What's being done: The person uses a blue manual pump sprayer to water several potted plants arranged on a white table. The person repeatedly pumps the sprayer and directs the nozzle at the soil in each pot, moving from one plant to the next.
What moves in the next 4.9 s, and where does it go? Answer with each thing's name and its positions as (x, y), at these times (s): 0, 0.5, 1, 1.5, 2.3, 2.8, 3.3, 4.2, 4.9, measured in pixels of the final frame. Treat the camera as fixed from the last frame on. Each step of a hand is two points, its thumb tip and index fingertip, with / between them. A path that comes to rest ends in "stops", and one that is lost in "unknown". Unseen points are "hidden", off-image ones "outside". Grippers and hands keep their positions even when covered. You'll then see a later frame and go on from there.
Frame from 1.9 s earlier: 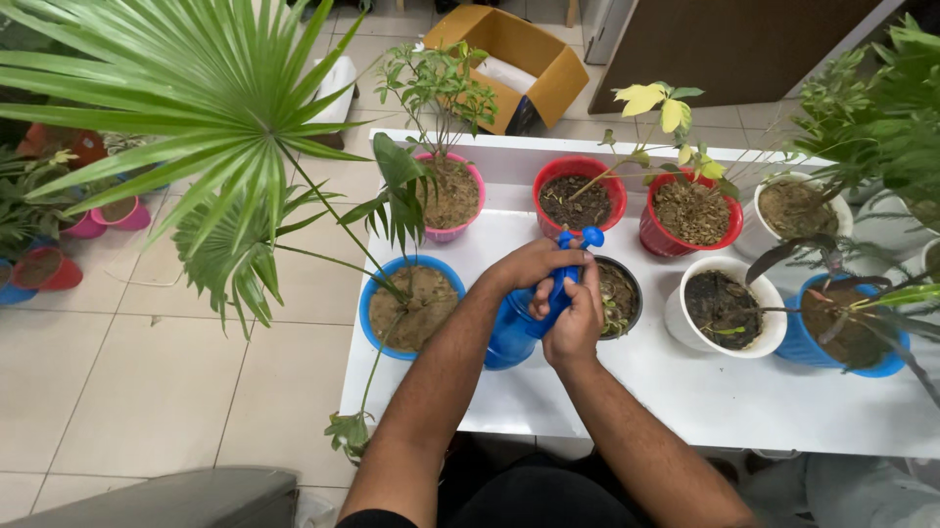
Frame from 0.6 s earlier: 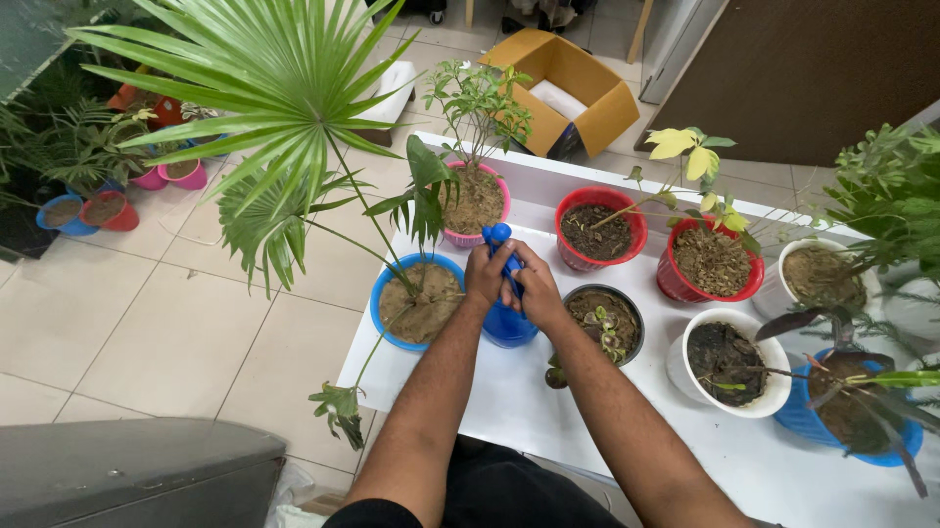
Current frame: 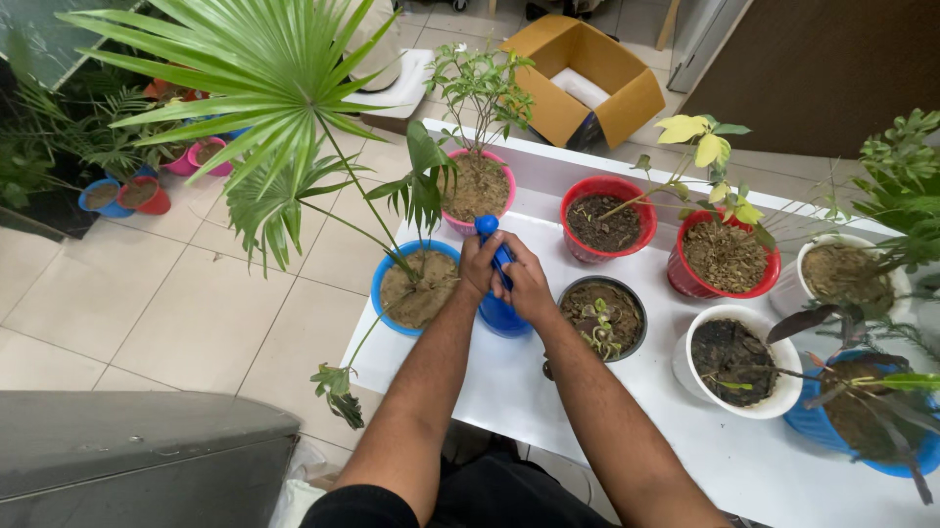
blue pump sprayer: (504, 286) (503, 288) (506, 326) (481, 375) (486, 376) (484, 373) (481, 373) (597, 467) (646, 428)
left hand: (496, 235)/(501, 250) (499, 231)/(501, 241) (506, 278)/(506, 298) (455, 325)/(464, 343) (465, 325)/(475, 339) (456, 320)/(467, 338) (448, 322)/(462, 336) (618, 448)/(610, 435) (661, 370)/(643, 381)
right hand: (508, 265)/(488, 237) (506, 265)/(487, 234) (512, 310)/(492, 284) (470, 363)/(445, 332) (476, 360)/(456, 333) (478, 360)/(446, 327) (469, 359)/(442, 327) (641, 477)/(606, 415) (685, 410)/(668, 367)

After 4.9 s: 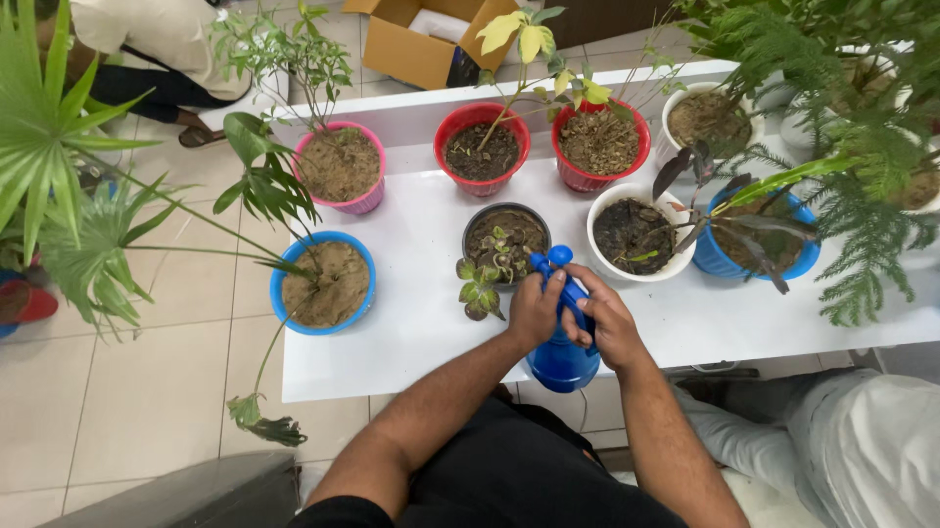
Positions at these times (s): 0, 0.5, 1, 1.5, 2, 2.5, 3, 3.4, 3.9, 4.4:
blue pump sprayer: (562, 330) (566, 328) (572, 330) (634, 329) (636, 328) (623, 328) (580, 337) (533, 345) (537, 343) (540, 338)
left hand: (560, 273)/(553, 290) (569, 270)/(566, 285) (576, 270)/(570, 289) (667, 302)/(669, 300) (665, 305)/(663, 304) (657, 311)/(650, 303) (588, 295)/(590, 306) (540, 288)/(545, 304) (542, 287)/(550, 304) (549, 282)/(553, 300)
right hand: (582, 301)/(561, 269) (589, 297)/(568, 265) (597, 291)/(575, 269) (672, 316)/(659, 284) (657, 325)/(657, 284) (642, 322)/(638, 284) (596, 325)/(577, 291) (544, 325)/(527, 287) (545, 325)/(529, 286) (553, 319)/(537, 278)

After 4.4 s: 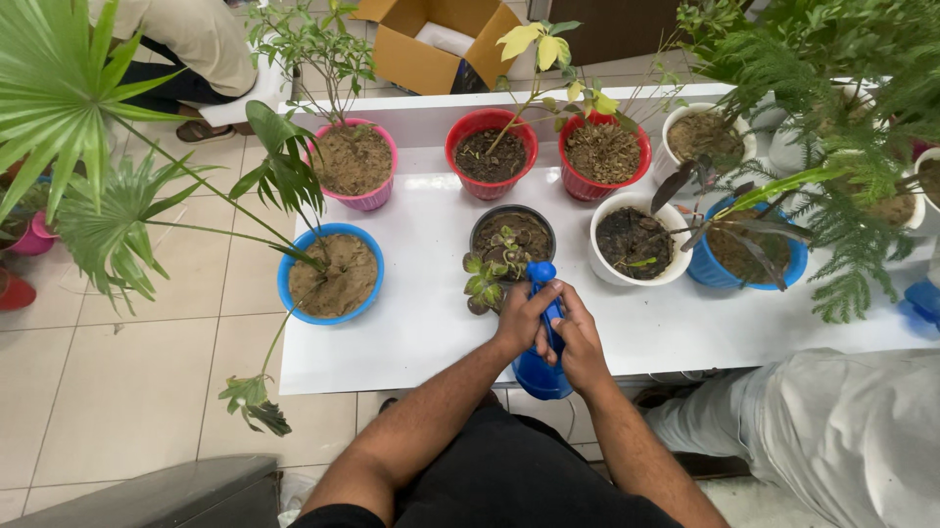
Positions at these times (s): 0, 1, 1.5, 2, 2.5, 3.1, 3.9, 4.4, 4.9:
blue pump sprayer: (543, 339) (422, 306) (421, 306) (425, 294) (418, 259) (417, 258) (430, 262) (430, 258) (423, 294)
left hand: (554, 285)/(556, 303) (404, 263)/(413, 274) (403, 267)/(410, 278) (418, 249)/(422, 261) (401, 209)/(409, 222) (405, 210)/(412, 226) (448, 232)/(453, 238) (453, 230)/(459, 233) (430, 271)/(430, 274)
right hand: (557, 320)/(543, 281) (417, 282)/(387, 265) (417, 287)/(386, 266) (427, 272)/(401, 248) (417, 230)/(392, 209) (417, 237)/(394, 208) (435, 258)/(448, 221) (437, 257)/(449, 217) (435, 308)/(414, 258)

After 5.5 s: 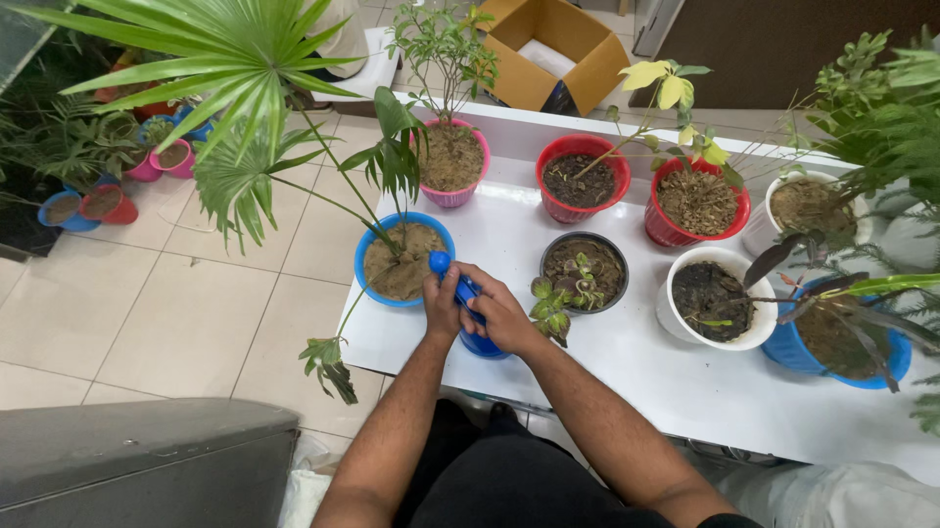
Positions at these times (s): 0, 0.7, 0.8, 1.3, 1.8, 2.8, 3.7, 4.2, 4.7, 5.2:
blue pump sprayer: (473, 308) (525, 365) (569, 389) (649, 361) (639, 350) (663, 345) (688, 365) (668, 354) (635, 351) (632, 347)
left hand: (453, 269)/(460, 279) (532, 351)/(516, 331) (582, 382)/(566, 357) (670, 334)/(660, 336) (646, 299)/(646, 307) (681, 288)/(670, 310) (754, 332)/(718, 342) (715, 313)/(688, 319) (629, 304)/(626, 310) (624, 301)/(622, 305)
right hand: (475, 304)/(447, 268) (551, 371)/(516, 339) (601, 395)/(560, 364) (674, 358)/(657, 324) (656, 331)/(637, 293) (691, 311)/(678, 285) (738, 363)/(750, 324) (710, 344)/(708, 307) (650, 342)/(633, 300) (645, 336)/(626, 296)

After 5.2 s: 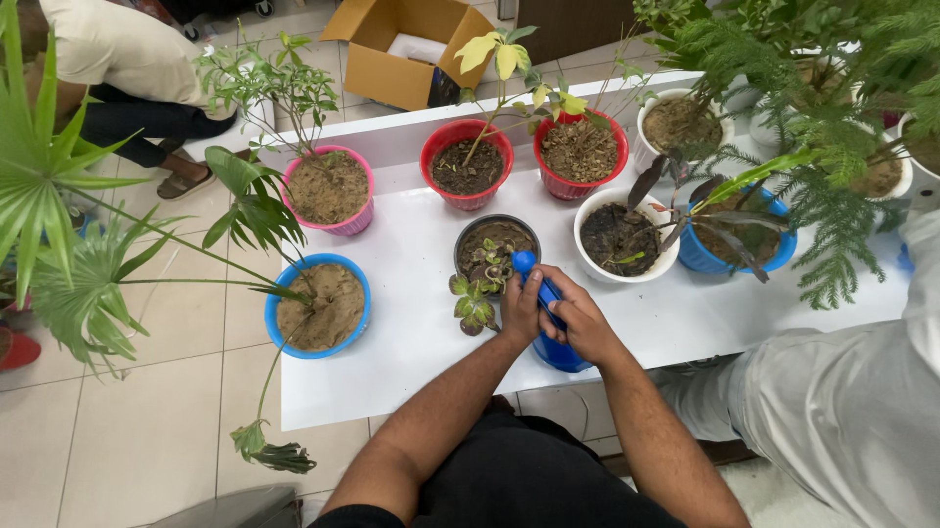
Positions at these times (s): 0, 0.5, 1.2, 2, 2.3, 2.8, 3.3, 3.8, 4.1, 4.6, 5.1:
blue pump sprayer: (554, 317) (538, 333) (404, 343) (404, 331) (409, 306) (398, 272) (398, 271) (422, 278) (426, 273) (422, 273) (415, 318)
left hand: (536, 275)/(538, 278) (520, 291)/(526, 302) (369, 302)/(388, 311) (375, 294)/(386, 302) (394, 259)/(399, 275) (372, 219)/(382, 239) (380, 222)/(389, 240) (427, 225)/(434, 245) (436, 213)/(440, 237) (423, 208)/(432, 238) (387, 308)/(412, 296)
right hand: (555, 306)/(529, 273) (539, 322)/(513, 291) (385, 325)/(363, 306) (397, 312)/(365, 294) (408, 282)/(385, 258) (392, 240)/(363, 222) (397, 246)/(371, 224) (434, 263)/(439, 228) (434, 259)/(447, 222) (429, 258)/(438, 219) (418, 332)/(395, 296)

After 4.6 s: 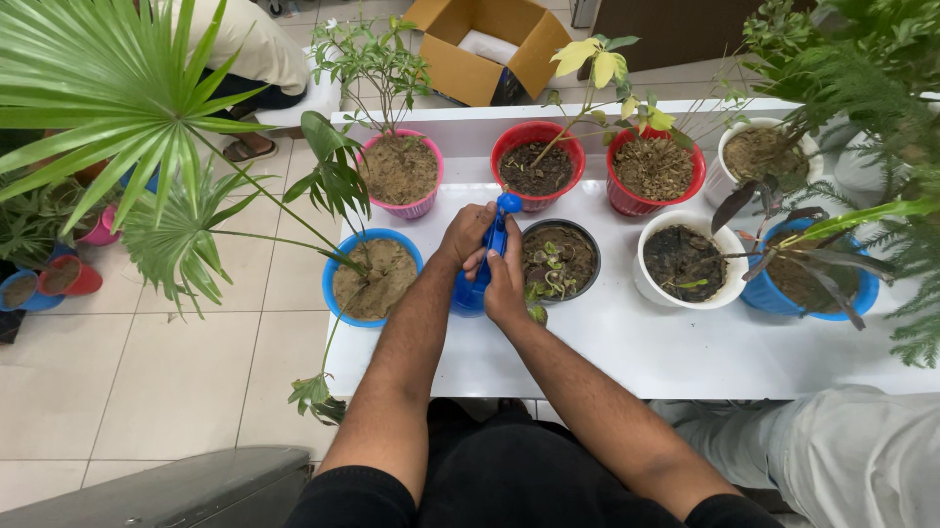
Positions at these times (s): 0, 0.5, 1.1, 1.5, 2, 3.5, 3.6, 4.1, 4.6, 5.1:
blue pump sprayer: (482, 265) (473, 308) (616, 336) (619, 317) (616, 313) (643, 317) (659, 335) (674, 349) (670, 344) (664, 341)
left hand: (492, 202)/(494, 233) (448, 294)/(470, 287) (626, 317)/(622, 297) (623, 270)/(624, 276) (617, 261)/(622, 269) (687, 284)/(662, 292) (707, 307)/(679, 310) (731, 315)/(693, 325) (730, 301)/(693, 318) (716, 286)/(682, 310)
right hand: (494, 252)/(506, 214) (478, 322)/(458, 284) (648, 331)/(624, 295) (644, 296)/(620, 263) (636, 283)/(620, 256) (672, 312)/(675, 271) (703, 333)/(695, 287) (722, 350)/(723, 303) (714, 334)/(717, 292) (707, 320)/(703, 283)

